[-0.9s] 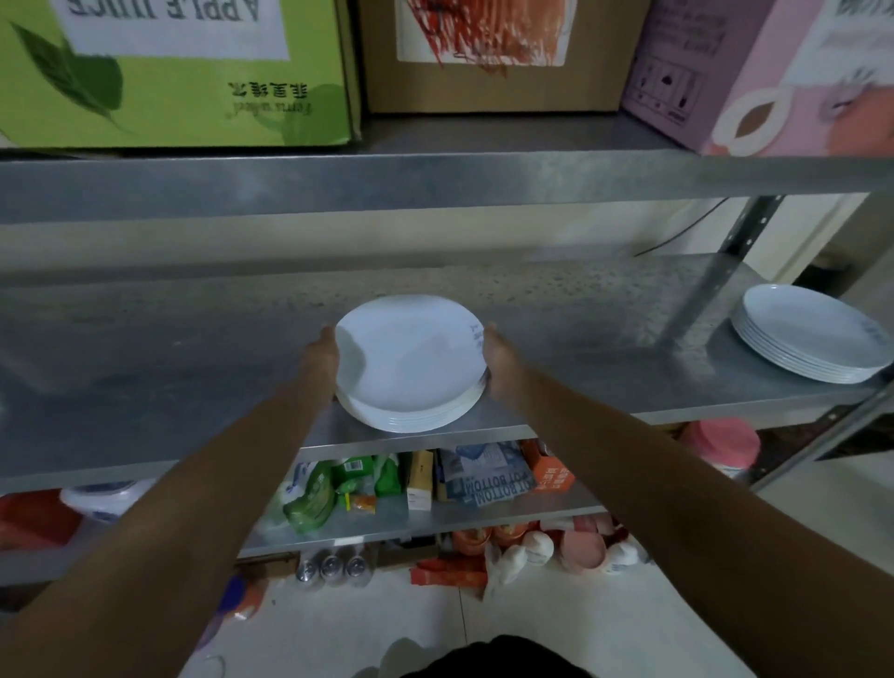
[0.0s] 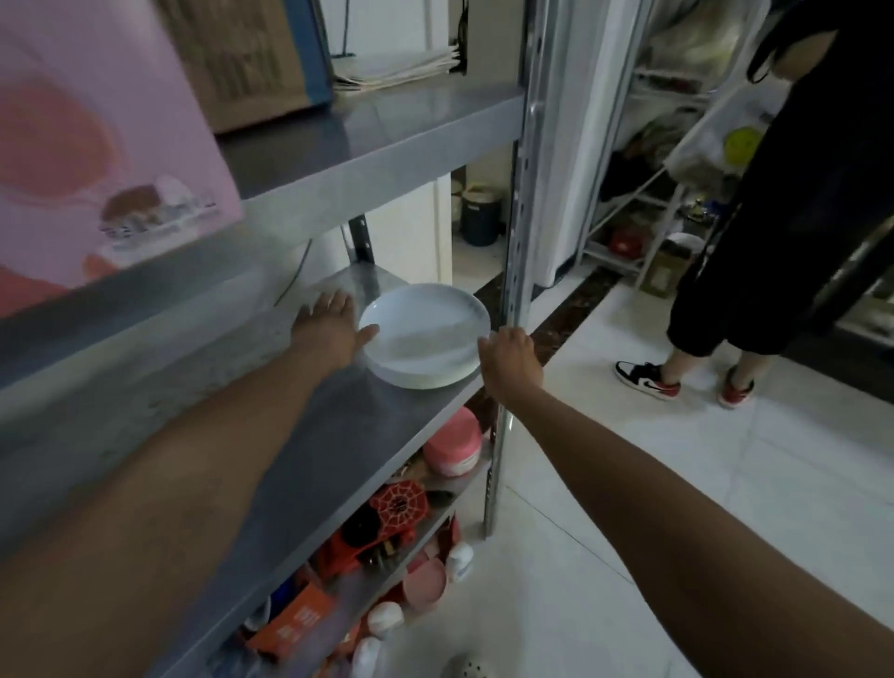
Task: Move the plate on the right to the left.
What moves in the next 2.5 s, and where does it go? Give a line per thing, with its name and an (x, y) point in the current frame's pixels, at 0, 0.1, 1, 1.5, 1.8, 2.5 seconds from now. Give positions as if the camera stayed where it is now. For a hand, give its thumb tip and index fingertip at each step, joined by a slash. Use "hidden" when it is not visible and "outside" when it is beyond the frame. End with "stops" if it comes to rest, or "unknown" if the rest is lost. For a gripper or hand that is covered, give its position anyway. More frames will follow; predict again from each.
stack of white plates: (425, 334) (428, 332) (363, 370) (190, 498) (155, 539) (158, 545)
left hand: (374, 323)/(347, 290) (380, 326)/(355, 295) (295, 392)/(296, 385) (82, 562)/(82, 553) (32, 625)/(37, 612) (67, 534)/(47, 540)
right hand: (486, 344)/(496, 340) (489, 342)/(492, 346) (421, 333)/(424, 359) (245, 430)/(268, 442) (206, 460)/(240, 467) (229, 471)/(253, 450)

